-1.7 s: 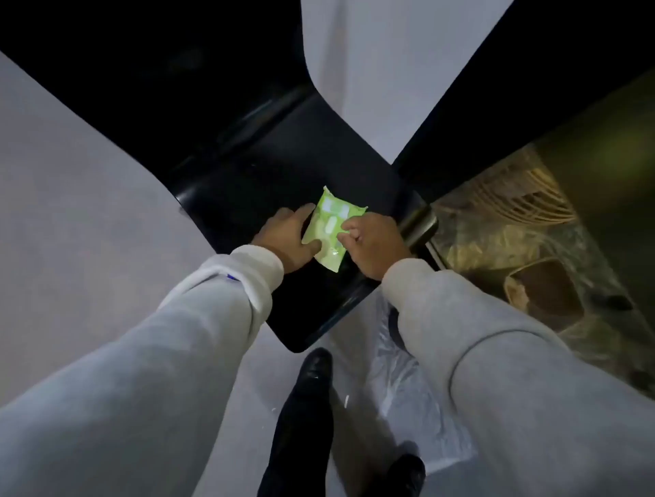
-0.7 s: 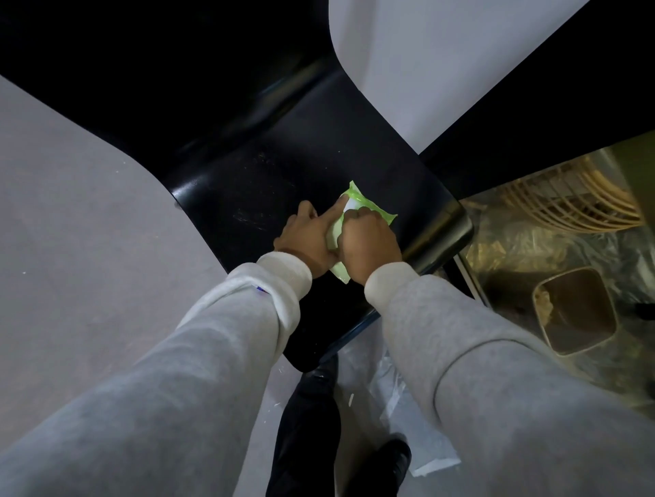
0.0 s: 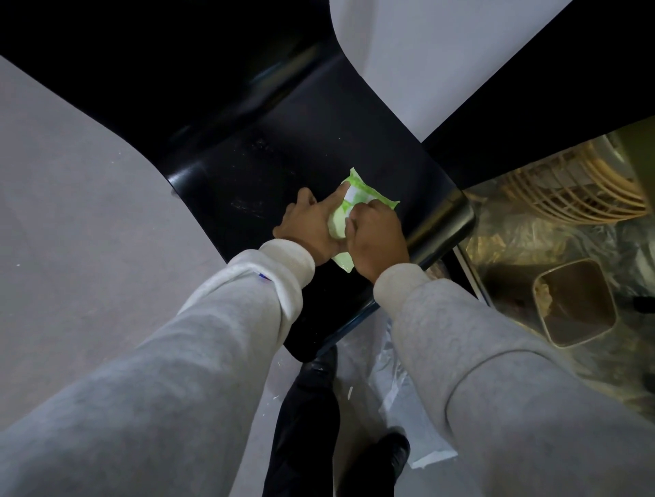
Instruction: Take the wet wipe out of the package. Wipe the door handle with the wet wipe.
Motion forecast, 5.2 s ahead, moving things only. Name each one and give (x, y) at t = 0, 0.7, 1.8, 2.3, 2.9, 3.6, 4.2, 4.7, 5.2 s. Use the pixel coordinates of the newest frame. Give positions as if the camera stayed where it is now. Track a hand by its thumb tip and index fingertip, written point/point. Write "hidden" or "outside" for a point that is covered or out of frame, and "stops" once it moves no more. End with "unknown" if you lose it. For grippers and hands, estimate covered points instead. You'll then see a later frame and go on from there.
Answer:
white wet wipe: hidden (366, 224) outside hidden hidden hidden hidden hidden hidden
left hand: (359, 240)/(347, 185) (362, 250)/(344, 181) outside unknown
right hand: (350, 216)/(356, 222) (388, 216)/(386, 225) outside unknown

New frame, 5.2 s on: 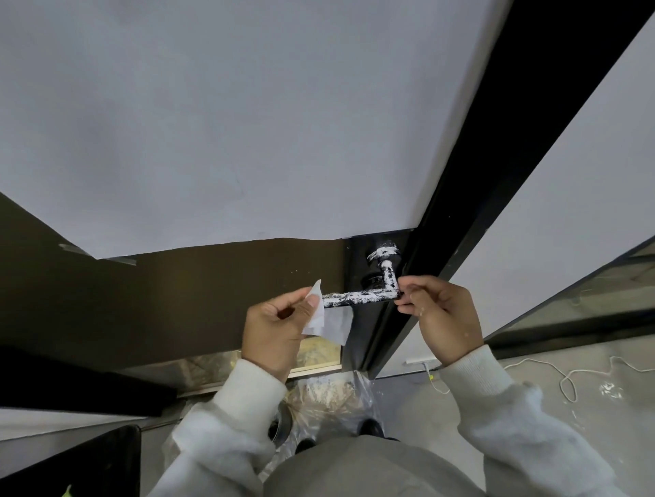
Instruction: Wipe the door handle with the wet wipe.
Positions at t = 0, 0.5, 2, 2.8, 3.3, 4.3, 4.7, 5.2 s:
white wet wipe: (327, 318) (324, 320) (326, 317) (327, 318) (336, 328) (344, 322) (339, 319) (316, 320)
left hand: (314, 298)/(314, 286) (316, 295)/(318, 292) (315, 306)/(316, 287) (318, 279)/(327, 290) (344, 299)/(348, 282) (343, 292)/(344, 289) (339, 291)/(342, 289) (310, 304)/(311, 294)
right hand: (411, 286)/(398, 282) (407, 284)/(397, 284) (411, 287)/(401, 287) (405, 284)/(397, 284) (405, 290)/(396, 291) (412, 292)/(403, 295) (412, 291)/(404, 295) (423, 295)/(412, 297)

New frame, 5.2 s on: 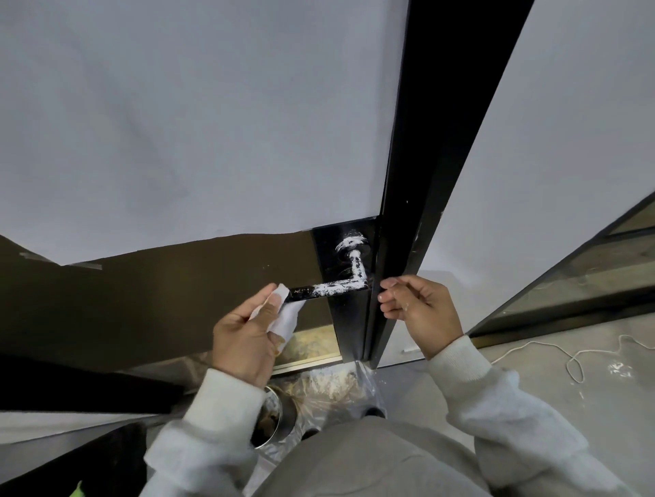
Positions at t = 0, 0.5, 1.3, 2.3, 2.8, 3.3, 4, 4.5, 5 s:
white wet wipe: (283, 315) (291, 323) (273, 319) (307, 285) (317, 301) (313, 302) (322, 300) (323, 307) (304, 325)
left hand: (277, 299)/(279, 289) (272, 309)/(281, 306) (249, 298)/(264, 297) (313, 260)/(302, 297) (323, 283)/(325, 283) (328, 299)/(324, 279) (330, 275)/(324, 292) (338, 284)/(333, 286) (343, 281)/(328, 304)
right hand: (393, 284)/(382, 287) (377, 290)/(367, 293) (391, 292)/(380, 295) (397, 294)/(388, 302) (389, 282)/(378, 283) (373, 276)/(366, 269) (373, 277)/(366, 270) (382, 281)/(371, 273) (385, 284)/(373, 282)

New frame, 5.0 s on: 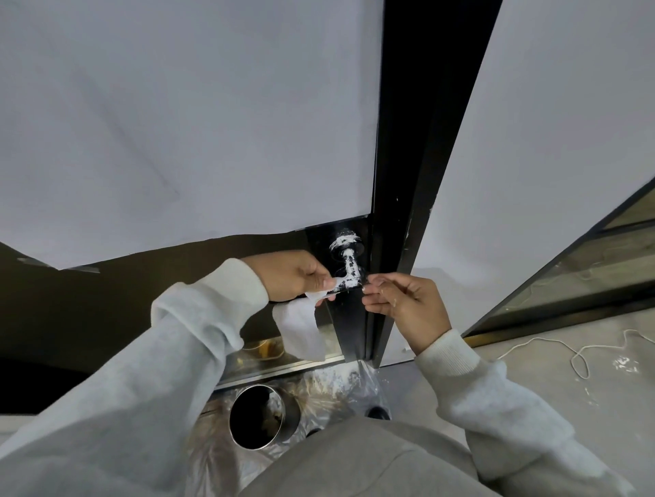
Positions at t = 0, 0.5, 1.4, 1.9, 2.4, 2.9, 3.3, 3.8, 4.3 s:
white wet wipe: (299, 324) (331, 296) (341, 286) (331, 297) (332, 317) (343, 306) (333, 303) (334, 289) (334, 281)
left hand: (336, 279)/(323, 303) (327, 297)/(337, 278) (346, 295)/(335, 279) (340, 284)/(340, 278) (329, 287)/(337, 273) (305, 264)/(317, 272) (291, 306)/(308, 304) (335, 309)/(338, 287) (334, 300)/(324, 308)
right hand: (379, 282)/(367, 280) (380, 286)/(370, 285) (390, 297)/(380, 297) (360, 307)/(356, 291) (342, 312)/(348, 314) (359, 321)/(353, 314) (377, 297)/(371, 299) (380, 275)/(362, 280) (348, 275)/(354, 281)

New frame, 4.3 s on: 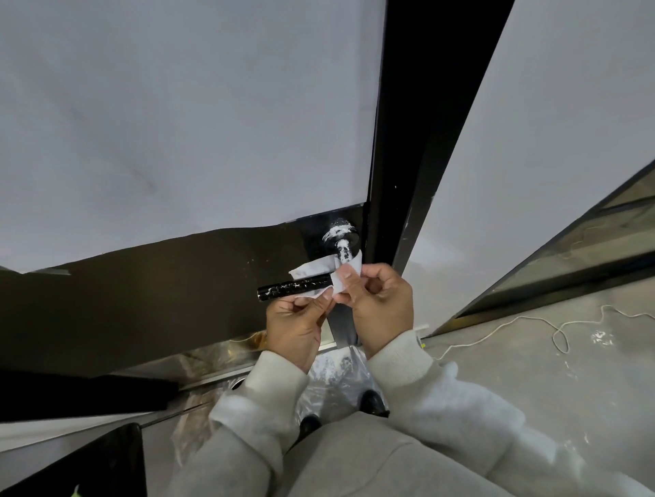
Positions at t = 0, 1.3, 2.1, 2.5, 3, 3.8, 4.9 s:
white wet wipe: (330, 274) (336, 273) (330, 272) (327, 272) (322, 274) (328, 288) (328, 270)
left hand: (330, 293)/(320, 303) (342, 296)/(340, 289) (350, 290)/(348, 263) (344, 291)/(334, 268) (330, 298)/(328, 274) (347, 296)/(343, 276) (361, 303)/(352, 261)
right hand: (343, 267)/(351, 273) (337, 277)/(350, 264) (340, 273)/(349, 263) (353, 281)/(355, 263) (359, 264)/(360, 269) (354, 273)/(341, 254) (356, 271)/(344, 250)

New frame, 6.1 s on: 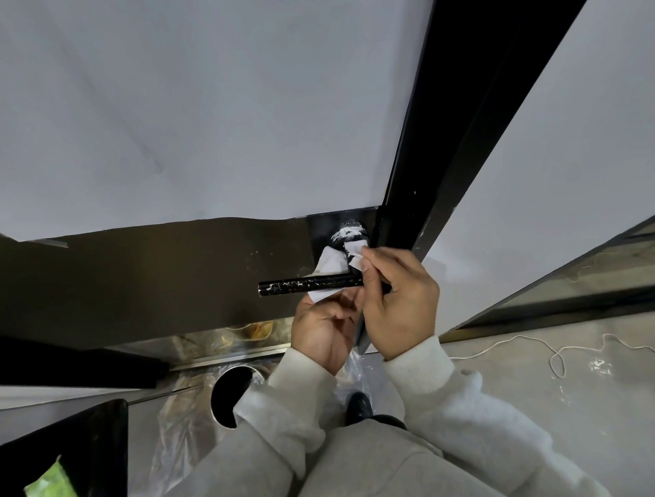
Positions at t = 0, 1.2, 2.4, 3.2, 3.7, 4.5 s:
white wet wipe: (334, 267) (333, 267) (332, 262) (340, 250) (351, 282) (350, 278)
left hand: (351, 317)/(355, 274) (362, 303)/(368, 272) (334, 322)/(337, 268) (288, 301)/(297, 274) (261, 287)/(292, 293) (296, 281)/(318, 278)
right hand: (371, 260)/(365, 248) (353, 250)/(349, 245) (344, 246)/(357, 252) (344, 242)/(356, 239) (360, 260)/(361, 262) (346, 279)/(354, 264)

